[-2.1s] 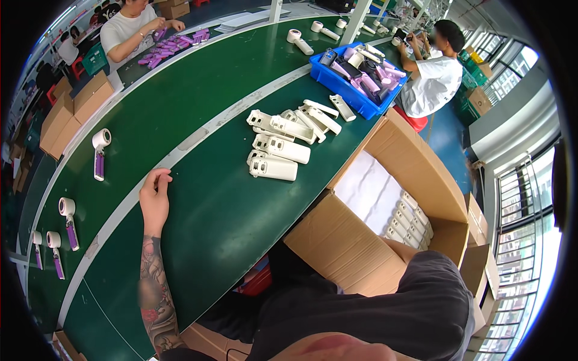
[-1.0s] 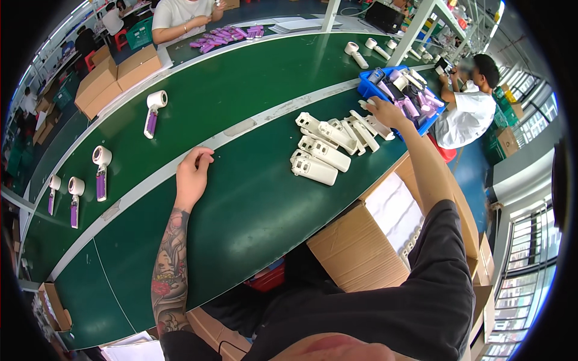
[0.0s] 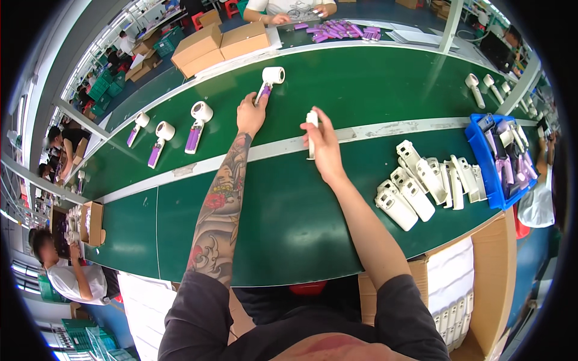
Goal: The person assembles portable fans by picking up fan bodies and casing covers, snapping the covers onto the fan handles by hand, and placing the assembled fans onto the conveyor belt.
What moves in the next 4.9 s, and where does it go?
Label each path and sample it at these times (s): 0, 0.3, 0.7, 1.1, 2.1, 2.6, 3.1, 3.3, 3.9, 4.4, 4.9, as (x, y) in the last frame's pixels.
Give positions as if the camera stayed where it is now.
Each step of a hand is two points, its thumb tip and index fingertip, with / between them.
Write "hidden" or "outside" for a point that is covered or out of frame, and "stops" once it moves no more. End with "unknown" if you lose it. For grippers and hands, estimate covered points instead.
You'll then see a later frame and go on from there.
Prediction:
white handheld fan body: (268, 86) (258, 74) (253, 112) (249, 130) (256, 124) (250, 125) (279, 93) (260, 97) stops
white handheld fan body: (197, 125) (197, 125) (197, 125) (197, 125) (197, 125) (197, 125) (197, 125) (199, 119) (211, 128) (189, 124) (218, 140)
white plastic handle cover: (312, 133) (303, 121) (308, 123) (275, 136) (267, 139) (263, 139) (281, 105) (262, 107) stops
white plastic handle cover: (431, 180) (431, 180) (431, 180) (431, 180) (431, 180) (431, 180) (431, 180) (431, 180) (425, 163) (333, 117) (296, 138)
left hand: (261, 96)/(253, 94) (255, 88)/(259, 92) (249, 111)/(263, 105) (259, 126)/(272, 120) (285, 136)/(281, 119) (294, 142)/(285, 121) (250, 128)/(232, 112) (244, 131)/(228, 115) (255, 133)/(240, 123) (259, 122)/(241, 111) (261, 121)/(273, 116)
right hand: (310, 126)/(311, 115) (300, 119)/(301, 114) (305, 119)/(306, 114) (291, 138)/(294, 123) (292, 154)/(293, 128) (292, 151)/(291, 128) (327, 112)/(324, 108) (339, 99)/(335, 91) (430, 163)/(436, 147) (341, 99)/(333, 96) (307, 129)/(306, 116)

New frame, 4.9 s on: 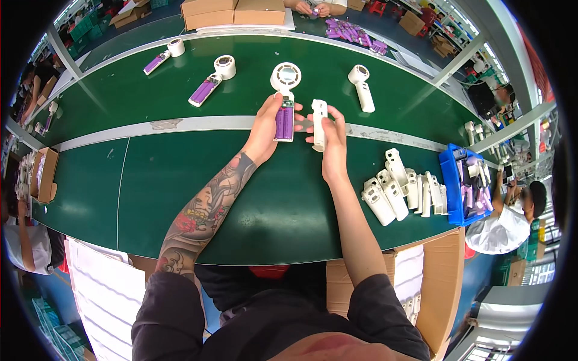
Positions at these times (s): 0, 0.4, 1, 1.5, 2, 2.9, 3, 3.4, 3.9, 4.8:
white handheld fan body: (285, 99) (299, 102) (297, 103) (311, 102) (321, 106) (330, 117) (326, 119) (336, 97) (380, 100) (380, 100)
white handheld fan body: (214, 79) (214, 79) (214, 79) (214, 79) (214, 79) (267, 85) (265, 86) (250, 66) (269, 82) (274, 97)
white plastic handle cover: (319, 125) (309, 120) (300, 121) (307, 119) (313, 126) (328, 135) (321, 136) (334, 106) (383, 110) (383, 110)
white plastic handle cover: (396, 166) (396, 166) (396, 166) (396, 166) (396, 166) (396, 166) (396, 166) (396, 166) (396, 166) (322, 112)
left hand: (281, 96)/(290, 96) (287, 104)/(299, 98) (304, 116)/(305, 99) (307, 130)/(306, 104) (305, 116)/(301, 108) (256, 109)/(247, 92) (255, 108)/(245, 92) (258, 93)/(247, 80) (275, 95)/(276, 89) (269, 96)/(276, 100)
right hand: (322, 120)/(322, 108) (303, 127)/(312, 110) (298, 132)/(308, 105) (298, 136)/(301, 116) (307, 127)/(299, 117) (324, 119)/(315, 116) (319, 118)/(310, 116) (333, 119)/(327, 112) (401, 138)/(398, 128) (328, 109)/(315, 101)

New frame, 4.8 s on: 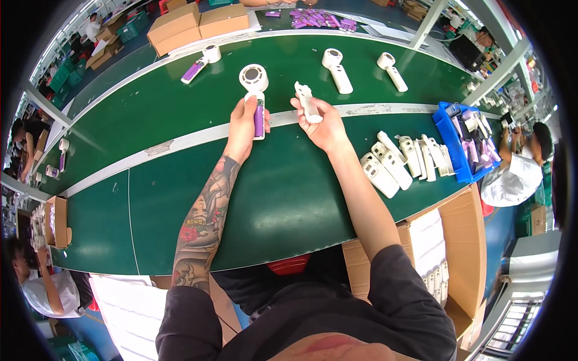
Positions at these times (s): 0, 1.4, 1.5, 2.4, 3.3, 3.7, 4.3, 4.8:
white handheld fan body: (256, 99) (279, 105) (277, 105) (283, 106) (401, 71) stops
white handheld fan body: (201, 63) (201, 63) (201, 63) (201, 63) (201, 63) (201, 63) (286, 41) (333, 41)
white plastic handle cover: (308, 103) (285, 119) (287, 118) (286, 124) (405, 80) stops
white plastic handle cover: (391, 146) (391, 146) (391, 146) (391, 146) (389, 145) (320, 92) (297, 118) (322, 121)
left hand: (252, 99)/(261, 101) (290, 117)/(286, 99) (294, 118)/(288, 99) (278, 105)/(282, 100) (269, 111)/(277, 112) (247, 105)/(245, 94) (259, 61)/(247, 54) (287, 65)/(289, 73)
right hand: (314, 99)/(299, 94) (290, 132)/(292, 104) (292, 132)/(292, 106) (293, 120)/(282, 111) (379, 132)/(379, 120) (311, 79)/(315, 72) (276, 127)/(286, 108) (302, 117)/(307, 111)

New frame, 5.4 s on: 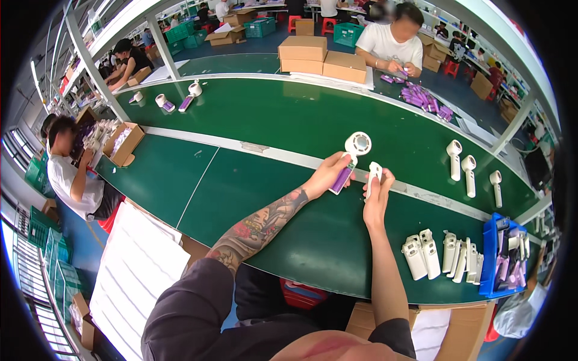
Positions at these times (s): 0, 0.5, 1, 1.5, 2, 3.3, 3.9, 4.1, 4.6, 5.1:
white handheld fan body: (350, 161) (348, 150) (353, 154) (353, 154) (351, 157) (366, 158) (392, 159) (454, 160) stops
white plastic handle cover: (373, 180) (367, 171) (361, 171) (355, 171) (356, 173) (365, 175) (393, 168) (455, 169) stops
white plastic handle cover: (431, 256) (431, 256) (431, 256) (431, 256) (431, 256) (431, 256) (431, 256) (427, 250) (417, 233) (422, 224)
left hand: (347, 158)/(352, 162) (345, 152)/(357, 151) (355, 163)/(364, 157) (357, 169)/(361, 158) (362, 180)/(364, 162) (360, 189)/(367, 162) (351, 175)/(358, 166) (351, 174)/(359, 169) (350, 173)/(355, 172) (343, 171)/(348, 170)
right hand: (376, 178)/(379, 169) (364, 179)/(372, 163) (360, 181)/(367, 161) (354, 182)/(368, 159) (353, 188)/(360, 162) (360, 172)/(360, 173) (397, 168)/(388, 161) (424, 173)/(419, 170) (411, 250)/(424, 222) (416, 233)/(426, 214)

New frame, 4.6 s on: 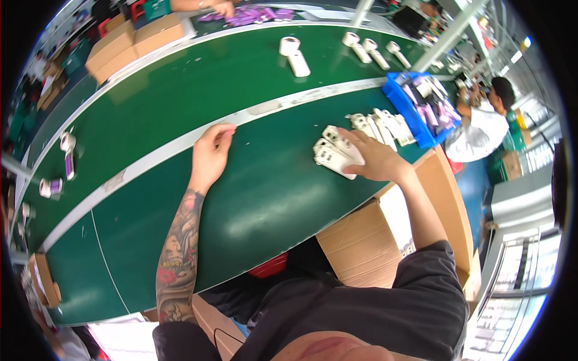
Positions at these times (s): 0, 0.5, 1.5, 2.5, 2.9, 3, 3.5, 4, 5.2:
white handheld fan body: (69, 154) (69, 154) (69, 154) (108, 115) (165, 106) (182, 111) (204, 109) (209, 104) (226, 107)
white plastic handle cover: (344, 145) (343, 132) (201, 188) (197, 165) (218, 127) (222, 125) (216, 127) (213, 128) (236, 120)
left hand: (231, 137)/(235, 131) (221, 140)/(226, 134) (113, 161)/(96, 154) (109, 134)/(116, 128) (161, 118)/(170, 111) (173, 119)/(183, 111) (185, 123)/(192, 113) (194, 124)/(196, 112) (199, 120)/(212, 120)
right hand: (349, 165)/(343, 130) (341, 144)/(338, 120) (210, 178)/(199, 171) (206, 172)/(196, 154) (219, 137)/(213, 122) (221, 136)/(216, 120) (211, 145)/(208, 118) (208, 146)/(207, 112) (231, 128)/(219, 121)

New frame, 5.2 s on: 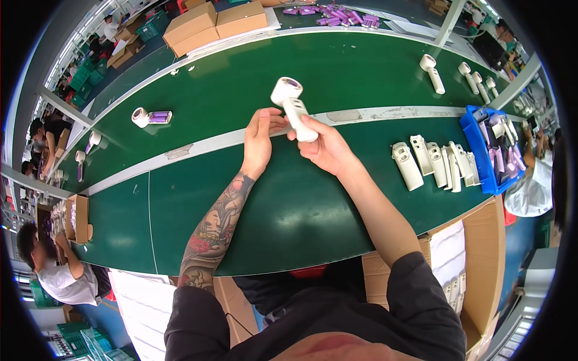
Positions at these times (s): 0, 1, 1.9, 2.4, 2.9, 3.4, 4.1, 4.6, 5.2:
white handheld fan body: (294, 107) (378, 73) stops
white handheld fan body: (151, 117) (151, 117) (167, 110) (217, 94) (274, 107) (283, 107) (290, 114) (304, 115) (302, 118)
white plastic handle cover: (301, 121) (384, 84) stops
white plastic handle cover: (407, 166) (360, 144) (273, 155) (298, 133) (304, 124) (294, 126) (294, 132) (302, 135) (301, 140)
left hand: (268, 113)/(280, 114) (269, 120)/(275, 116) (186, 114)/(179, 101) (219, 96)/(225, 87) (262, 111)/(276, 104) (283, 118)/(282, 104) (292, 126)/(290, 108) (303, 135)/(299, 108) (301, 133)/(299, 110)
right hand: (296, 126)/(287, 117) (368, 152)/(370, 127) (281, 159)/(271, 138) (292, 141)/(295, 120) (300, 131)/(303, 111) (296, 137)/(297, 112) (293, 140)/(300, 111) (309, 124)/(298, 110) (305, 130)/(299, 116)

